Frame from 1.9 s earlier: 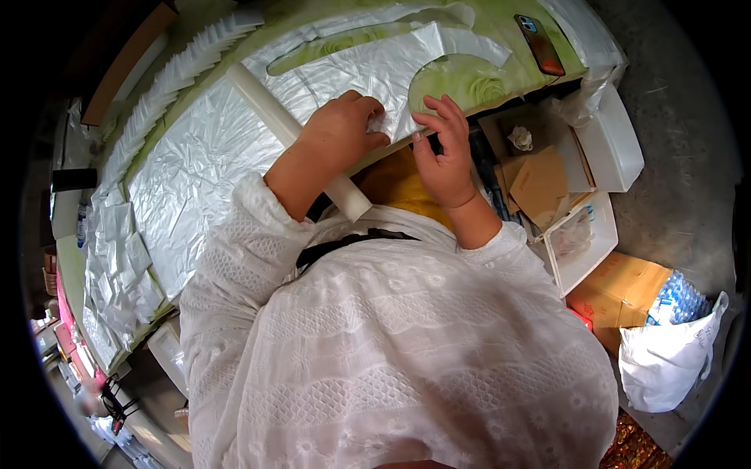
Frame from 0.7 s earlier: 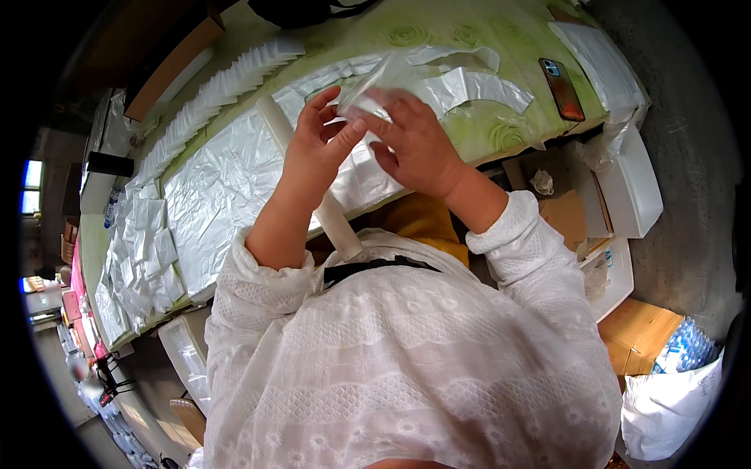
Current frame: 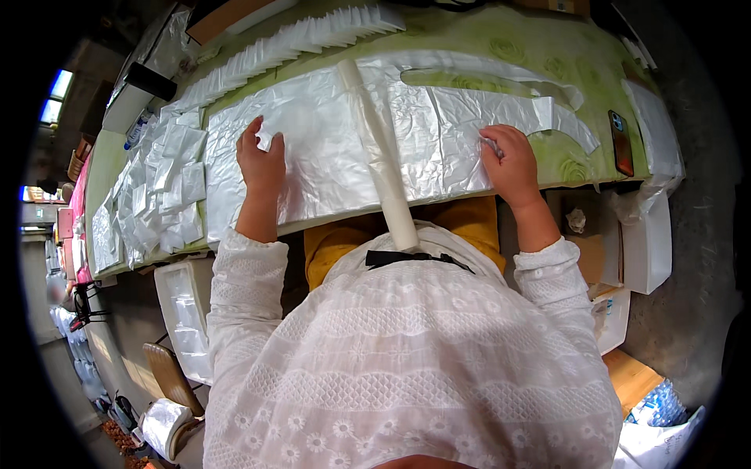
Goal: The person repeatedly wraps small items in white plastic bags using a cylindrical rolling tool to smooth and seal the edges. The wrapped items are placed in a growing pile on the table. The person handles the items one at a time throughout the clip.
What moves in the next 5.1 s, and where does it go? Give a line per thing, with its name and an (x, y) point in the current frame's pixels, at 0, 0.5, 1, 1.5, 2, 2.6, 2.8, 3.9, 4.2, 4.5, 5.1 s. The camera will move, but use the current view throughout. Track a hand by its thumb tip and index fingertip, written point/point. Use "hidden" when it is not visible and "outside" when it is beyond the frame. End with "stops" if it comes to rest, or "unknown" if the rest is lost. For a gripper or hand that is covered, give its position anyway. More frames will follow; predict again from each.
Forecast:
white cylindrical rolling tube: (380, 152) (381, 153) (385, 150) (365, 152) (337, 160) (315, 164) (257, 176) (282, 169) (276, 169) (256, 177) (217, 181)
white plastic bag: (323, 150) (313, 153) (313, 152) (302, 151) (289, 154) (269, 159) (236, 170) (261, 165) (259, 166) (244, 170) (212, 170)
left hand: (275, 138)/(258, 117) (369, 171)/(365, 139) (369, 170)/(358, 122) (372, 147)/(375, 125) (337, 183)/(334, 155) (324, 189)/(323, 174) (237, 201)/(226, 199) (288, 183)/(258, 160) (274, 188)/(251, 172) (241, 192)/(221, 165) (225, 193)/(202, 171)
right hand: (487, 147)/(485, 134) (396, 236)/(386, 223) (402, 229)/(394, 221) (366, 224)/(356, 214) (394, 113)/(402, 84) (335, 218)/(319, 213) (380, 217)/(366, 214) (385, 224)/(372, 221) stops

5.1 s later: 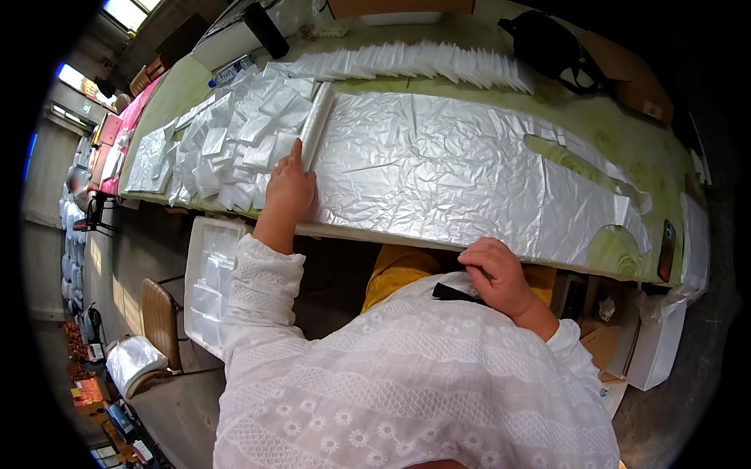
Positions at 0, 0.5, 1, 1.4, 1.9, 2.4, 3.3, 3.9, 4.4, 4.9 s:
white cylindrical rolling tube: (303, 158) (419, 166) (447, 186) (531, 205) (492, 173) (513, 166) stops
white plastic bag: (306, 147) (414, 138) (408, 118) (423, 161) (427, 197) (435, 228) (443, 176) (448, 216) (445, 204) (440, 207)
left hand: (312, 174)/(295, 143) (412, 156)/(396, 126) (419, 119)/(388, 95) (430, 173)/(434, 155) (421, 240)/(429, 233) (434, 278)/(445, 264) (439, 210)/(428, 163) (431, 261)/(456, 232) (424, 236)/(438, 217) (418, 234)/(430, 215)
right hand: (472, 267)/(465, 260) (432, 265)/(441, 218) (490, 299)/(481, 259) (557, 305)/(563, 270) (536, 227)/(544, 206) (455, 247)/(439, 223) (454, 193)/(458, 196) (471, 251)/(477, 224) (476, 235)/(465, 218) (464, 228)/(461, 218)

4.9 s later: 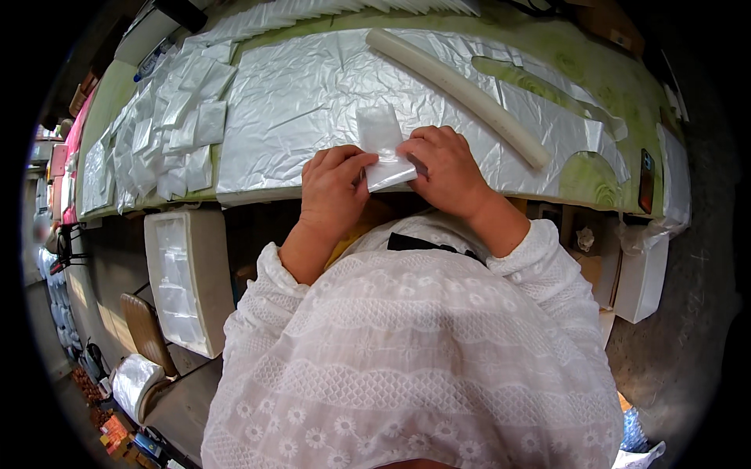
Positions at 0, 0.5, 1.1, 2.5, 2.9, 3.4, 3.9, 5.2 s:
white cylindrical rolling tube: (462, 91) (462, 91) (462, 91) (461, 104) (477, 122) (472, 118) (472, 118) (451, 127)
white plastic bag: (384, 147) (379, 130) (380, 132) (210, 122) hidden hidden hidden hidden
white plastic bag: (405, 106) (405, 106) (405, 106) (405, 106) (405, 106) (402, 116) (441, 115) (404, 106)
left hand: (362, 179)/(371, 157) (364, 149)/(357, 153) (379, 176)/(369, 132) (203, 89)/(203, 71) (499, 154)/(519, 133) (523, 160)/(519, 154) (539, 147)/(530, 131) (422, 144)/(424, 111)
right hand: (413, 166)/(408, 155) (404, 138)/(412, 141) (403, 140)/(388, 111) (499, 188)/(506, 151) (489, 195)/(509, 166) (498, 227)/(497, 205) (548, 141)/(569, 112) (444, 212)/(440, 193)

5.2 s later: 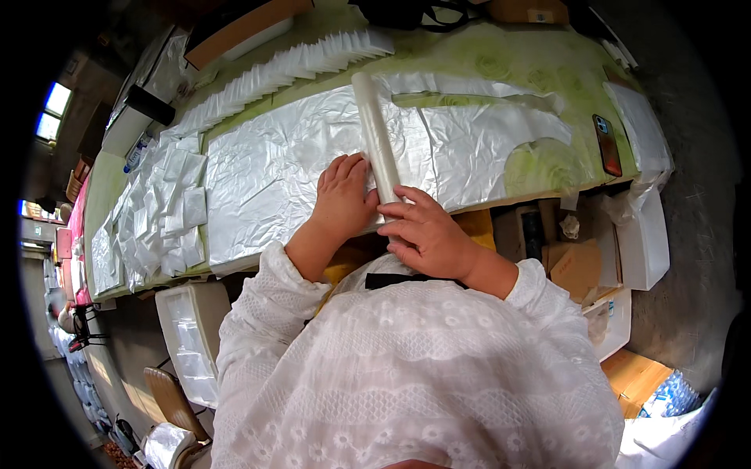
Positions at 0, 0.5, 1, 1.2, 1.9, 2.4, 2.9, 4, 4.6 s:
white cylindrical rolling tube: (383, 168) (346, 170) (330, 171) (325, 172) (320, 176) (257, 195) (215, 200) (356, 178) (361, 180)
white plastic bag: (352, 158) (344, 164) (352, 164) (348, 166) (321, 168) (267, 182) (220, 180) (317, 140) (316, 134)
left hand: (370, 189)/(364, 160) (367, 195)/(366, 171) (339, 216)/(338, 186) (341, 216)/(334, 187) (328, 208)/(310, 182) (249, 215)/(237, 208) (239, 200)/(210, 178) (295, 114)/(272, 100) (253, 141)/(273, 132)
right hand: (396, 244)/(385, 229) (384, 199)/(374, 178) (463, 62)/(484, 55) (511, 74)/(527, 62) (338, 221)/(317, 200) (388, 245)/(375, 240) (398, 249)/(387, 245) (446, 266)/(432, 238) (461, 273)/(436, 249)

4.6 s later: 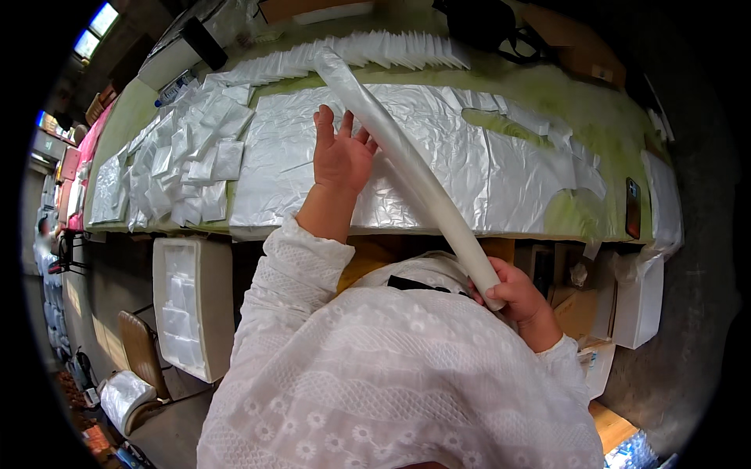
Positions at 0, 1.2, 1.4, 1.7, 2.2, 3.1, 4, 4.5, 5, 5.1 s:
white cylindrical rolling tube: (420, 182) (398, 173) (393, 169) (394, 173) (396, 176) (445, 231) (421, 119) (431, 115) stops
white plastic bag: (378, 123) (360, 115) (356, 115) (355, 113) (357, 118) (320, 123) (355, 174) (374, 189) (371, 180) (370, 178)
left hand: (319, 109)/(335, 107) (383, 130)/(366, 118) (374, 125)/(339, 116) (348, 124)/(331, 110) (373, 129)/(345, 117) (296, 84)/(296, 73) (359, 206)/(358, 177) (374, 175)/(370, 140) (362, 219)/(368, 208) (361, 212)/(364, 206)
right hand: (489, 293)/(467, 265) (454, 281)/(441, 253) (453, 281)/(440, 253) (452, 281)/(439, 252) (447, 280)/(439, 252) (504, 307)/(495, 275) (469, 171)/(474, 141) (405, 233)/(377, 217) (393, 221)/(381, 203) (394, 213)/(385, 198)

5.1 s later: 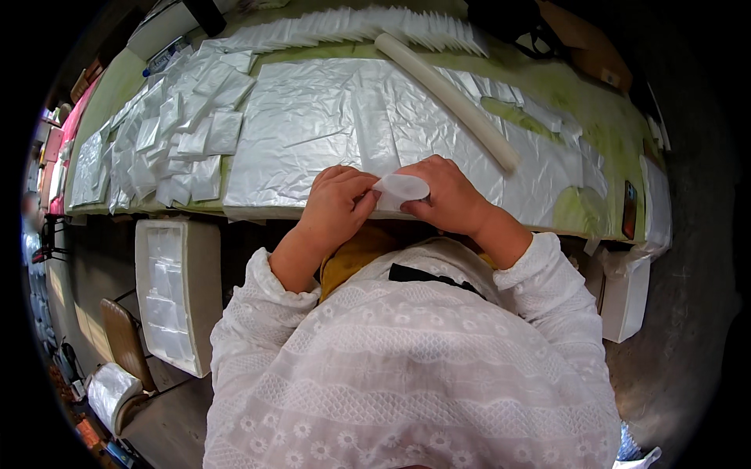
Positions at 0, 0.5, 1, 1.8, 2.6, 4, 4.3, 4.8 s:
white plastic bag: (383, 158) (375, 138) (384, 172) (379, 164) (385, 165) (494, 74) (483, 49) (488, 44)
left hand: (371, 194)/(374, 187) (389, 190)/(376, 138) (386, 226)/(393, 175) (366, 183)/(357, 181) (390, 196)/(374, 151) (363, 193)/(365, 185) (373, 205)/(376, 195) (383, 191)/(384, 171)
right hand: (406, 197)/(399, 180) (391, 161)/(395, 161) (407, 208)/(408, 195) (399, 172)/(406, 171) (395, 169)/(382, 136) (504, 77)/(512, 77) (490, 48)/(498, 48) (492, 144)/(490, 122)

